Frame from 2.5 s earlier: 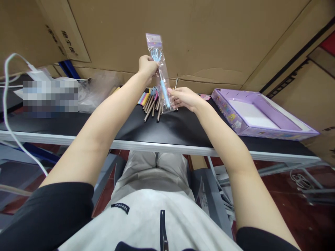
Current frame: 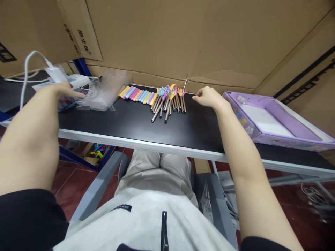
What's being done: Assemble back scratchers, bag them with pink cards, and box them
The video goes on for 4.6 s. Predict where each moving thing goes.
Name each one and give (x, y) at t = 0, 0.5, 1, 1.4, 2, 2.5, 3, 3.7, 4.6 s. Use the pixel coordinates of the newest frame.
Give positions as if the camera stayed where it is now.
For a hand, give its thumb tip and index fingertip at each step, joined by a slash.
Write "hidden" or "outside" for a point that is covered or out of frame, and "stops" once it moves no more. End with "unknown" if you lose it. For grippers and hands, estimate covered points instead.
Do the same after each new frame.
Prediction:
yellow handle grip: (154, 99) (154, 99) (154, 99) (155, 96) (156, 96) (154, 108) (157, 113) (162, 99) (156, 98)
telescopic metal back scratcher with yellow claw: (170, 103) (170, 103) (170, 103) (169, 106) (169, 106) (170, 104) (173, 97) (185, 92) (179, 96)
left hand: (90, 93)/(71, 88) (123, 72)/(122, 68) (150, 91)/(151, 90) (158, 98)/(152, 97) (157, 99)/(153, 96) (157, 107)/(154, 112) (160, 114)/(156, 115) (164, 99)/(162, 98) (165, 98)/(156, 101)
right hand: (194, 98)/(194, 99) (182, 104)/(181, 106) (170, 103)/(168, 105) (170, 103)/(171, 106) (167, 99)/(168, 99) (166, 96)/(169, 95) (172, 87)/(173, 90) (177, 95)/(182, 94) (175, 86)/(173, 95)

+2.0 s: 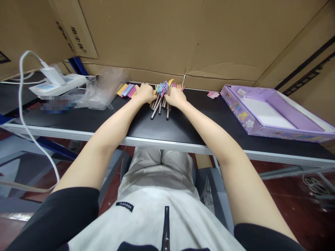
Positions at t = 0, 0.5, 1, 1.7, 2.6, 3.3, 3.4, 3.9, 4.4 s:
yellow handle grip: (154, 93) (152, 104) (156, 110) (160, 95) (154, 94) (155, 94) (155, 93) (156, 94) (158, 92)
telescopic metal back scratcher with yellow claw: (168, 102) (168, 100) (171, 93) (183, 87) (178, 91) (190, 85) (191, 86) (194, 82) (197, 79)
left hand: (156, 96)/(151, 93) (156, 103)/(152, 109) (159, 110)/(155, 112) (162, 96)/(160, 94) (163, 94)/(155, 98) (167, 92)/(162, 95) (166, 92)/(162, 95) (167, 94)/(162, 96) (171, 91)/(164, 97)
right hand: (165, 96)/(166, 95) (165, 92)/(167, 91) (171, 83)/(172, 86) (176, 91)/(181, 90) (173, 81)/(172, 90) (190, 68)/(186, 83) (191, 68)/(187, 83) (191, 65)/(188, 80) (191, 63)/(186, 78)

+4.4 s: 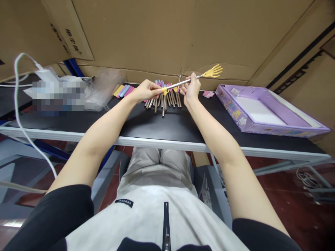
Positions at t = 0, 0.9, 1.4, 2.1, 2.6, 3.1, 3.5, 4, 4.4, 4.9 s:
yellow handle grip: (154, 93) (155, 90) (155, 87) (158, 88) (171, 88) (193, 106) (191, 108) stops
telescopic metal back scratcher with yellow claw: (192, 79) (186, 77) (185, 79) (181, 82) (183, 71) (193, 94) (189, 96) stops
left hand: (167, 91)/(161, 97) (167, 89)/(161, 94) (155, 69)/(155, 86) (154, 70)/(156, 87) (172, 83)/(169, 94) (167, 94)/(168, 93) (168, 99)/(171, 97) (167, 99)/(170, 100) (167, 100)/(170, 102) (168, 101)/(169, 104)
right hand: (186, 64)/(182, 78) (187, 62)/(182, 77) (194, 64)/(186, 77) (187, 65)/(180, 79) (175, 65)/(178, 79) (192, 90)/(189, 92) (189, 97)/(188, 96) (188, 98)/(189, 96) (188, 97)/(189, 96) (195, 98)/(194, 101)

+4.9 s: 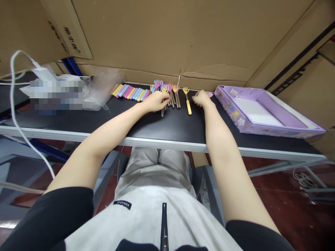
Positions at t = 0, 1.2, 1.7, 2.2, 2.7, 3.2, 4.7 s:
yellow handle grip: (189, 107) (189, 107) (189, 107) (190, 108) (191, 106) (164, 90) (149, 86)
telescopic metal back scratcher with yellow claw: (187, 98) (187, 98) (187, 98) (187, 97) (189, 87) (179, 81) (177, 78)
left hand: (167, 101)/(168, 104) (110, 64)/(106, 60) (87, 96)/(65, 89) (90, 94)/(65, 85) (89, 69)/(80, 64) (167, 96)/(163, 96) (154, 87)/(152, 90)
right hand: (194, 99)/(193, 102) (185, 99)/(189, 97) (185, 99)/(189, 98) (186, 99)/(190, 97) (188, 91)/(188, 92) (168, 78)/(172, 84) (193, 63)/(187, 76)

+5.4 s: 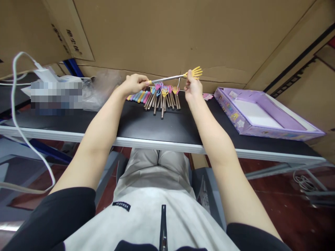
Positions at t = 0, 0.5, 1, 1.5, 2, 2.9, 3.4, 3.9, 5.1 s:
yellow handle grip: (140, 83) (129, 83) (150, 87) (140, 83) (132, 85) (152, 93) (175, 98) (179, 96) (185, 105)
telescopic metal back scratcher with yellow claw: (176, 77) (183, 78) (177, 81) (179, 78) (181, 81) (176, 85) (197, 86) (198, 85) (188, 96)
left hand: (149, 83)/(146, 88) (140, 83)/(138, 87) (157, 88)/(155, 92) (149, 83)/(147, 88) (141, 84)/(139, 88) (161, 92)/(156, 97) (168, 105)/(165, 106) (171, 104)/(169, 106) (185, 112)/(182, 118)
right hand: (197, 63)/(187, 75) (224, 64)/(210, 78) (183, 69)/(181, 82) (201, 63)/(193, 77) (215, 66)/(204, 80) (183, 70)/(181, 83) unknown

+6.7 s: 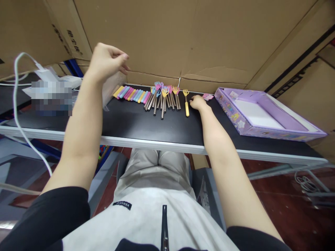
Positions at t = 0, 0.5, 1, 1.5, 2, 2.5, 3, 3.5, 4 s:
long clear plastic bag: hidden hidden hidden (99, 94) (90, 33) (146, 53) (141, 64) (156, 80) (156, 81)
left hand: (127, 58)/(128, 62) (86, 77)/(80, 76) (112, 88)/(96, 89) (106, 78)/(91, 76) (75, 33)/(63, 14) (142, 66)/(141, 54) (157, 77)/(147, 63) (139, 83)/(141, 84) (85, 99)/(67, 89)
right hand: (190, 101)/(191, 100) (190, 101)/(191, 100) (191, 101)/(191, 100) (191, 101)/(191, 101) (192, 95)/(193, 92) (166, 76)/(164, 85) (166, 93)/(166, 88) (179, 90)/(181, 88) (181, 91)/(182, 89)

